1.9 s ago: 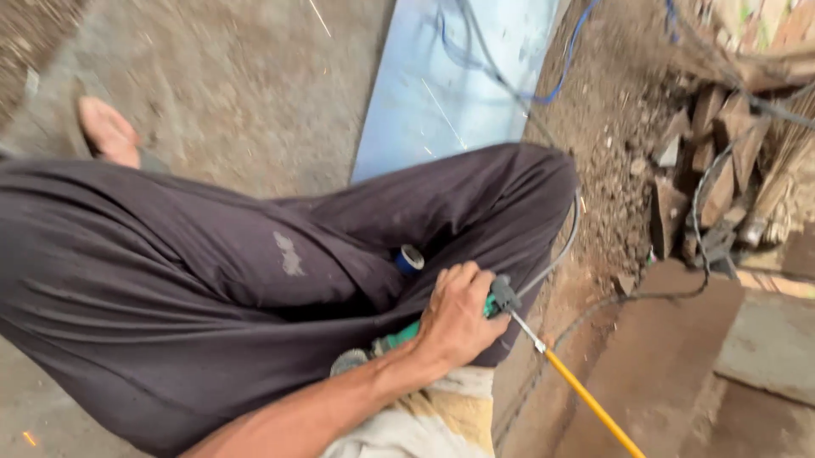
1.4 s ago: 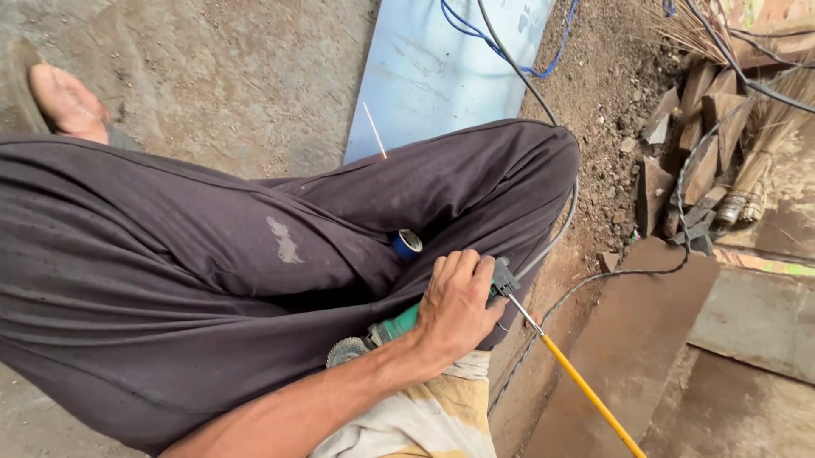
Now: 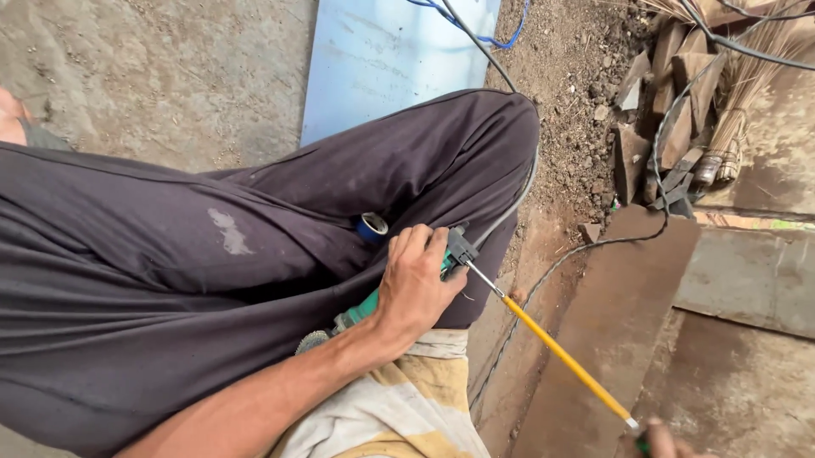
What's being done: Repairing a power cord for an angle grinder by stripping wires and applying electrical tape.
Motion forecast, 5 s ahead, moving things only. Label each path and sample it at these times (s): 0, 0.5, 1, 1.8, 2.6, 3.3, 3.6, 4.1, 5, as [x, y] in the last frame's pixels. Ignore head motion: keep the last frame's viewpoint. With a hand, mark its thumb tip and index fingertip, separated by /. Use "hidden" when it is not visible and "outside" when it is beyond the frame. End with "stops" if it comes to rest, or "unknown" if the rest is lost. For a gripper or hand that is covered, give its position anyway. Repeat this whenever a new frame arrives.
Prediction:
long yellow screwdriver with green handle: [573, 364] [562, 370] [563, 241] outside stops
roll of blue electrical tape: [372, 226] [372, 226] [371, 228] [485, 323] [506, 306] [459, 350] [452, 343] [448, 333] [426, 315]
green angle grinder: [372, 305] [371, 308] [370, 325] stops
left hand: [463, 274]/[445, 227] [465, 276]/[445, 232] [369, 234]/[378, 213] [504, 386]/[491, 336] [583, 376]/[608, 333] [478, 364]/[494, 326] [459, 356]/[479, 316] [438, 343]/[466, 298] [405, 333]/[425, 295]
right hand: [635, 427]/[655, 420] [635, 444]/[628, 438] [538, 284]/[549, 287] [535, 343]/[565, 299] [553, 298]/[532, 287] [527, 374]/[544, 375] [515, 374]/[537, 366] [512, 361]/[526, 345] [485, 341]/[494, 325]

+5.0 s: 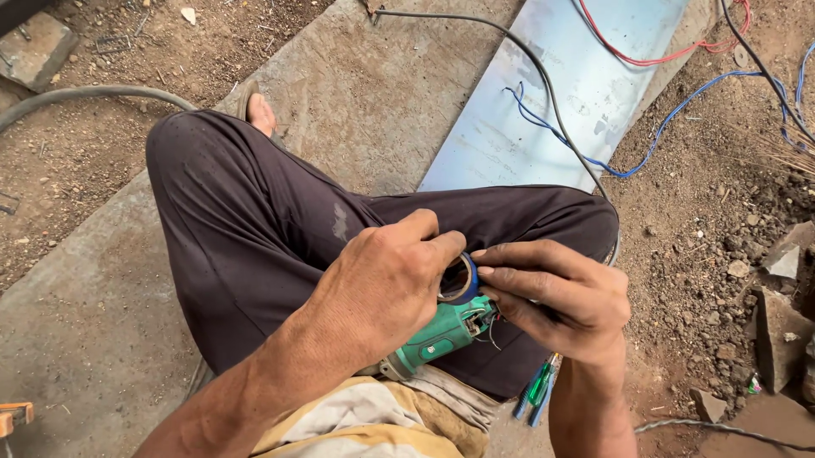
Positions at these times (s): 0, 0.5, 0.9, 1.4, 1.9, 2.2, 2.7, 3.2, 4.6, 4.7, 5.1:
roll of blue electrical tape: [457, 277] [455, 293] [451, 293] [478, 306] [473, 328] [441, 269] [476, 253] [478, 290] [118, 42] [44, 120] [247, 326]
strip of blue electrical tape: hidden hidden hidden hidden [524, 322] [501, 318] hidden hidden hidden hidden [559, 372]
left hand: [437, 264]/[455, 246] [432, 279]/[454, 264] [440, 279]/[456, 262] [465, 303]/[477, 286] [455, 307]/[464, 320] [459, 314]/[445, 289] [450, 317]/[454, 290] [462, 350]/[462, 329] [159, 278]/[139, 277] [77, 239]/[62, 226] [260, 347]/[259, 325]
right hand: [488, 291]/[490, 267] [495, 263]/[502, 253] [474, 304]/[480, 258] [511, 276]/[525, 268] [567, 305]/[570, 295] [541, 355]/[554, 356] [528, 372]/[596, 301] [512, 322]/[527, 303] unknown

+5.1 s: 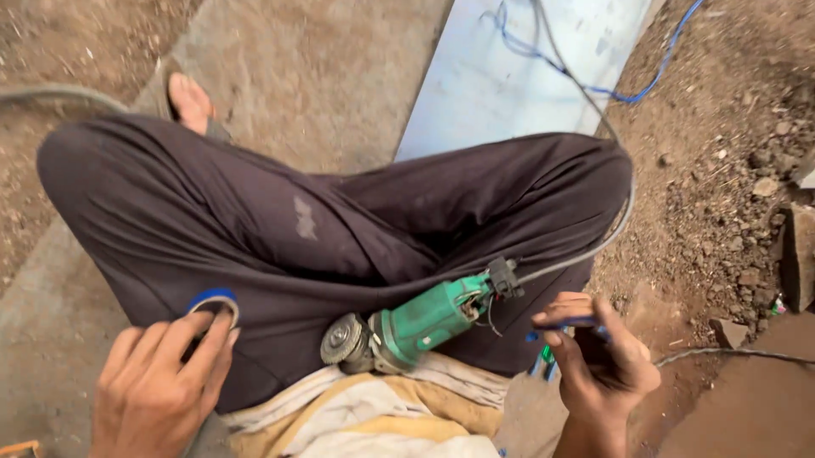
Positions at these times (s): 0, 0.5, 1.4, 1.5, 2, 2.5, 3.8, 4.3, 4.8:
roll of blue electrical tape: [213, 312] [256, 315] stops
strip of blue electrical tape: [563, 324] [540, 307] [601, 332] [542, 350] [544, 288] [531, 283] [523, 286] [524, 292] [525, 297]
left hand: [228, 336]/[221, 314] [338, 350]/[323, 337] [484, 305]/[493, 302] [485, 307]/[491, 303] [482, 308]/[488, 296] [478, 312]/[487, 297] [474, 309]/[486, 289] [476, 303]/[487, 266] [479, 300]/[485, 250]
right hand: [549, 331]/[597, 298] [494, 328]/[567, 315] [504, 321]/[567, 311] [499, 312]/[531, 296] [516, 308]/[566, 274] [487, 314]/[528, 270] [481, 314]/[516, 280] [478, 308]/[527, 289] [485, 305]/[534, 296]

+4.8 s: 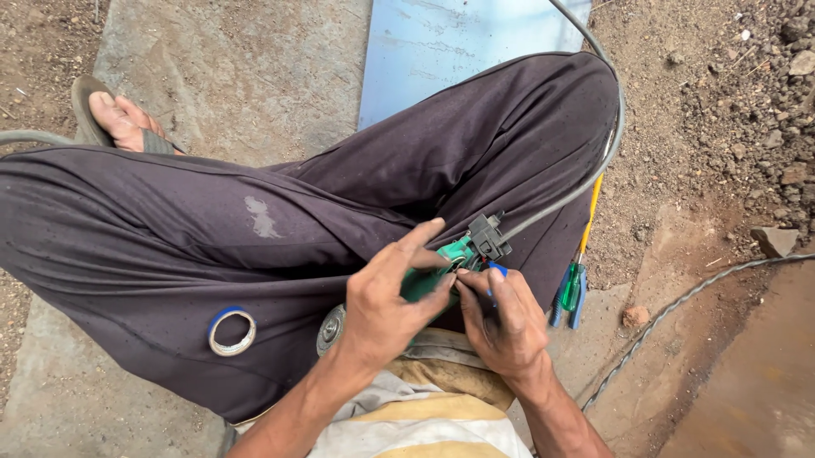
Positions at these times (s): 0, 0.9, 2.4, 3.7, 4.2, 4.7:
strip of blue electrical tape: [498, 270] [512, 318] [472, 255] [428, 247] hidden hidden
green angle grinder: [420, 288] [418, 294] [406, 305] stops
left hand: [449, 279]/[442, 225] [446, 275]/[453, 235] [441, 286]/[447, 259] [449, 313]/[461, 296] unknown
right hand: [462, 281]/[499, 270] [502, 315]/[521, 289] [459, 266]/[486, 220] [457, 305]/[459, 281] unknown

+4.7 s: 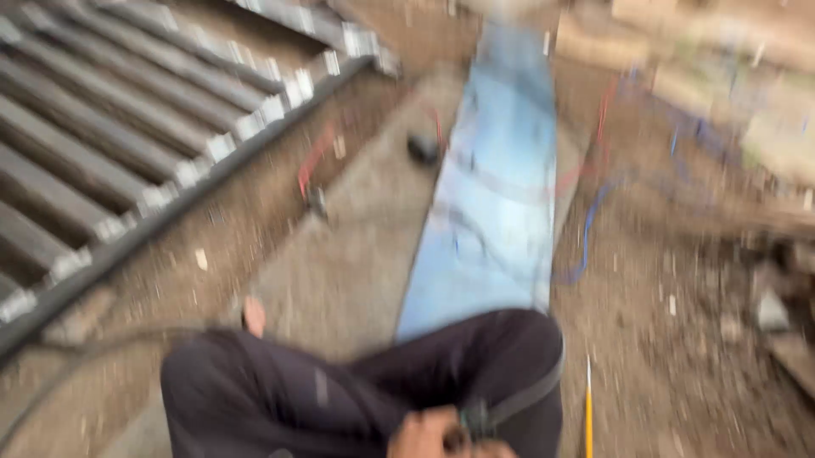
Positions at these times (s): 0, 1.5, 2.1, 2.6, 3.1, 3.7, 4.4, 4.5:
strip of blue electrical tape: hidden [488, 425] [479, 423] [460, 412] [464, 416] [468, 431] hidden hidden

